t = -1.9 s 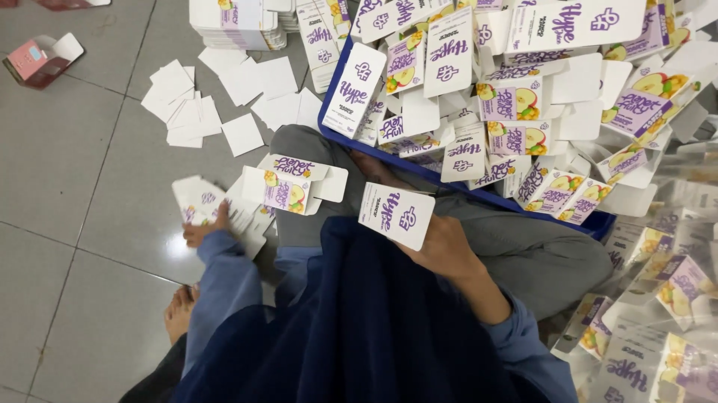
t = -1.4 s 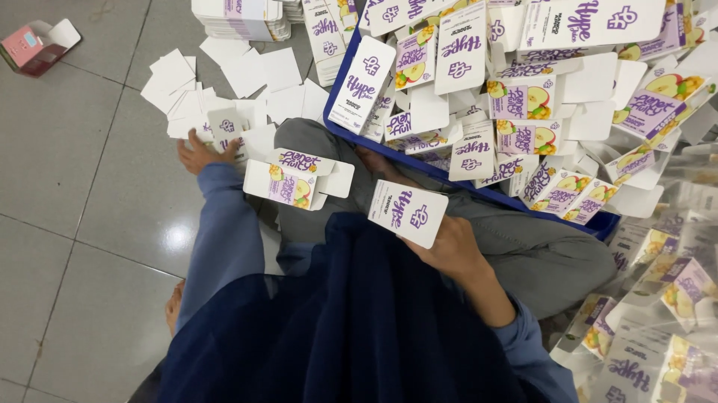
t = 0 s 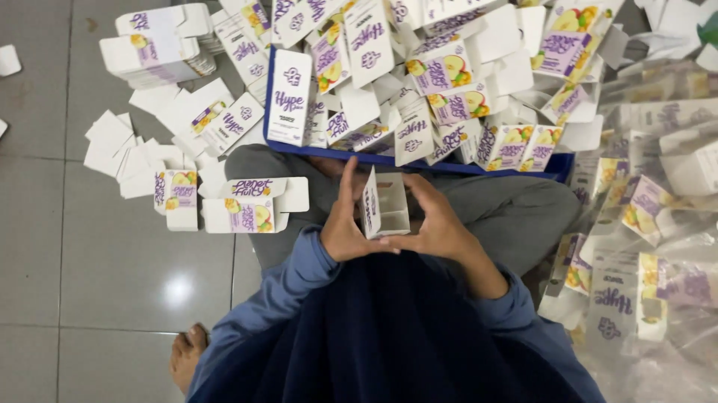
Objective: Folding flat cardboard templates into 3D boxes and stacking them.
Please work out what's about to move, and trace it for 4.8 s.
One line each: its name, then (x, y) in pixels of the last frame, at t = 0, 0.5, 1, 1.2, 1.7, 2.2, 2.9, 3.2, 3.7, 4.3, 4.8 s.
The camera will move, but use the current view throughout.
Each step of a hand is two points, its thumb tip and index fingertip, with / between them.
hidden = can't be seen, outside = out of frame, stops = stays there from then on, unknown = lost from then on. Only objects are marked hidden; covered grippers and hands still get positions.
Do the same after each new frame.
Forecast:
white and purple fruit-print carton: (385, 204) (628, 100) (549, 145) stops
white and purple fruit-print carton: (254, 205) (254, 205) (254, 205) (254, 205) (266, 202) (283, 195) (330, 198) (331, 196) (328, 196) (325, 196) (322, 197)
white and purple fruit-print carton: (176, 198) (176, 198) (176, 198) (176, 198) (176, 198) (176, 198) (182, 186) (185, 183) (178, 206) (155, 227) (155, 227)
left hand: (401, 250)/(350, 155) (369, 218)/(354, 177) (364, 219)/(355, 186) (315, 209)/(299, 178) (256, 230)/(255, 170) (305, 208)/(273, 200) (228, 191)/(207, 180) (207, 175)/(190, 173) (200, 217)/(174, 221) (271, 245)/(257, 220) (262, 226)/(240, 217)
right hand: (380, 245)/(390, 176) (618, 100)/(683, 93) (564, 130)/(636, 118) (565, 133)/(621, 124) (320, 216)/(306, 206) (312, 229)/(322, 175) (335, 216)/(339, 199) (341, 215)/(341, 198) (332, 217)/(336, 200) stops

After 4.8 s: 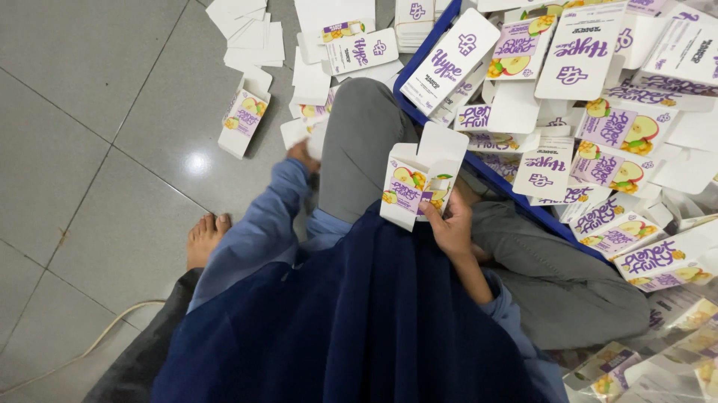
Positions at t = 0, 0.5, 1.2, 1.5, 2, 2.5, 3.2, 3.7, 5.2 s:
white and purple fruit-print carton: (421, 180) (433, 182) (503, 134) (519, 147) (513, 148) (514, 141) (486, 154) (520, 205) (520, 234)
plain white cardboard insert: hidden hidden (497, 178) (515, 184) (548, 196) (636, 224) (567, 277) (543, 280) (530, 289)
left hand: (324, 160)/(309, 138) (285, 65)/(282, 62) (482, 168)/(482, 172) (506, 179)/(507, 181) (524, 198)/(532, 166) (495, 186)/(468, 130) (478, 128)/(494, 156) (486, 179)/(500, 172) (523, 240)/(538, 187)
right hand: (416, 203)/(427, 191) (436, 208)/(445, 187) (548, 198)/(575, 175) (489, 200)/(553, 176) (532, 207)/(553, 182) (653, 245)/(643, 221) (600, 241)/(584, 236) (527, 232)/(569, 200) (534, 247)/(627, 219)

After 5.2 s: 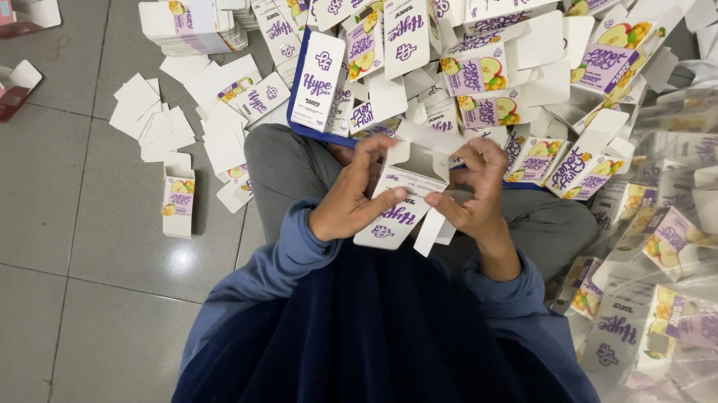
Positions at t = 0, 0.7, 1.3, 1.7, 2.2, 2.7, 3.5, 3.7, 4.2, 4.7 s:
white and purple fruit-print carton: (406, 188) (410, 186) (401, 180) (395, 174) (396, 173) (368, 152) (355, 138) (356, 134) (361, 134) (355, 139)
plain white cardboard insert: (435, 229) (453, 231) (433, 226) (421, 238) (419, 239) (465, 154) (425, 158) (447, 147) (371, 153) (366, 160)
left hand: (405, 191)/(395, 144) (418, 214)/(396, 132) (416, 203)/(387, 126) (409, 197)/(371, 115) (418, 198)/(385, 124) (353, 126)/(383, 140) (328, 115)/(360, 123) (323, 117)/(351, 122) (330, 121)/(357, 127) (331, 119)/(355, 129)
right hand: (425, 193)/(473, 137) (429, 175)/(424, 155) (424, 172)/(414, 159) (414, 186)/(406, 165) (399, 196)/(407, 165) (532, 120)/(505, 136) (433, 159)/(428, 143) (449, 157)/(449, 136) (369, 165)/(364, 143) (376, 147)/(359, 139)

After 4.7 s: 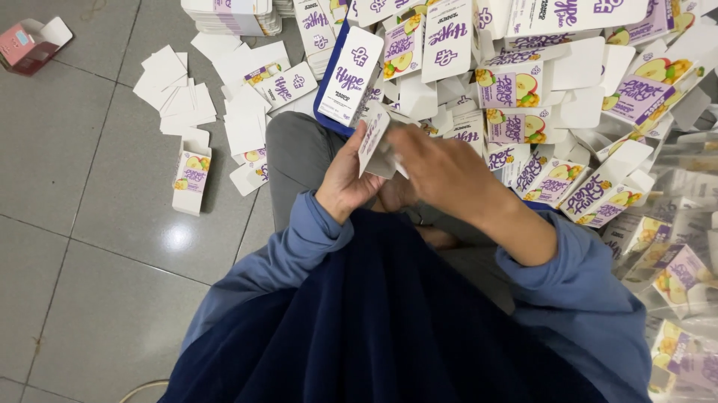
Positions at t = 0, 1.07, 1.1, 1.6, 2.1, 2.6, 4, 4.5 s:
white and purple fruit-print carton: (379, 142) (387, 144) (386, 144) (606, 54) outside outside stops
white and purple fruit-print carton: (192, 174) (192, 174) (192, 174) (192, 174) (192, 174) (192, 174) (399, 182) (390, 184)
left hand: (360, 120)/(382, 133) (362, 121)/(383, 133) (361, 121)/(383, 134) (388, 157)/(422, 164) (383, 191)/(404, 202) (337, 172)/(359, 170) (302, 149)/(289, 142) (259, 141)/(237, 138)
right hand: (408, 153)/(392, 142) (395, 144)/(397, 160) (395, 146)/(397, 161) (610, 98)/(661, 83) outside (520, 144)/(525, 142) (406, 200)/(426, 168) (401, 205)/(419, 168)

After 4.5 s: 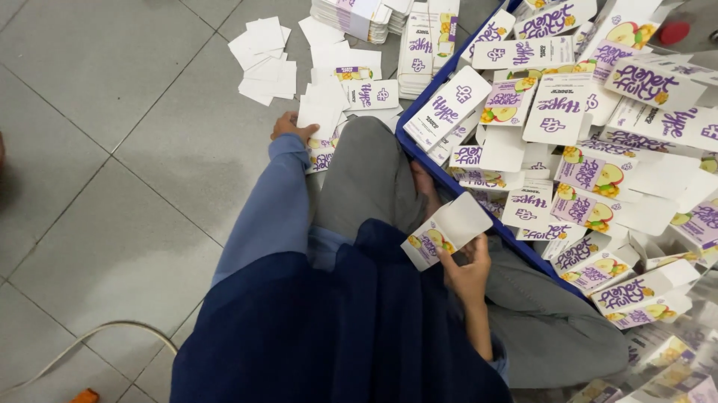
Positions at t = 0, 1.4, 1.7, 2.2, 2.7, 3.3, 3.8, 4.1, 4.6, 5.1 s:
white and purple fruit-print carton: (442, 234) (406, 232) (429, 230) (478, 240) (508, 196) (501, 218) (517, 227) (494, 228) (482, 248) (487, 252)
plain white cardboard insert: (319, 114) (368, 173) (363, 163) (475, 237) (526, 263) (588, 290) (578, 285) (553, 288) stops
left hand: (316, 127)/(296, 115) (365, 181)/(359, 165) (364, 178)/(352, 151) (462, 256)/(468, 231) (499, 276)/(510, 234) (490, 197)/(514, 189) (497, 258)/(523, 200) (503, 255)/(522, 189) (507, 270)/(506, 225) (513, 277)/(507, 235)
right hand: (433, 252)/(466, 225) (405, 242)/(423, 210) (429, 240)/(458, 207) (499, 249)/(496, 229) (502, 245)/(512, 231) (529, 264)/(580, 238) (522, 260)/(559, 223) (493, 264)/(572, 225) (509, 266)/(520, 248) (505, 269)/(578, 227)

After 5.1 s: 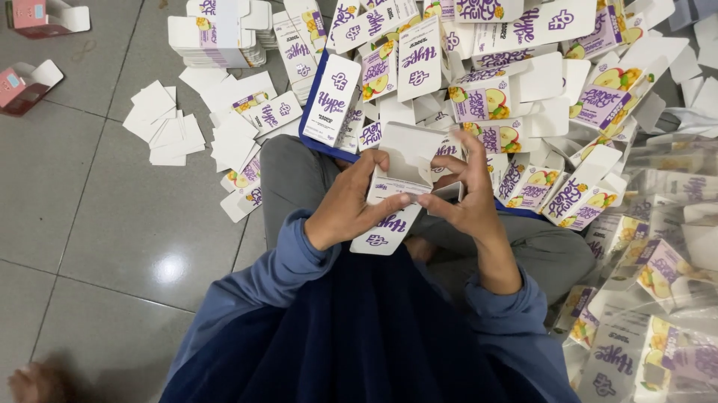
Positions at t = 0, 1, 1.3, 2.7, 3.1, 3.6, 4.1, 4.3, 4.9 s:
white and purple fruit-print carton: (397, 193) (399, 177) (406, 169) (403, 181) (404, 180) (403, 179) (405, 178) (405, 176) (413, 184)
plain white cardboard insert: (448, 194) (445, 199) (451, 194) (437, 205) (439, 207) (441, 209) (450, 201) (450, 201) (443, 214)
left hand: (410, 200)/(391, 168) (410, 211)/(380, 144) (412, 209)/(383, 140) (410, 208)/(387, 152) (410, 207)/(390, 152) (409, 205)/(379, 141) (412, 205)/(372, 130) (414, 203)/(372, 129) (415, 212)/(408, 147)
right hand: (418, 199)/(455, 134) (418, 192)/(457, 131) (425, 186)/(471, 135) (428, 169)/(429, 163) (432, 162)/(433, 160) (433, 176)/(431, 156) (441, 166)/(438, 153) (443, 166)/(441, 153) (423, 186)/(417, 162)

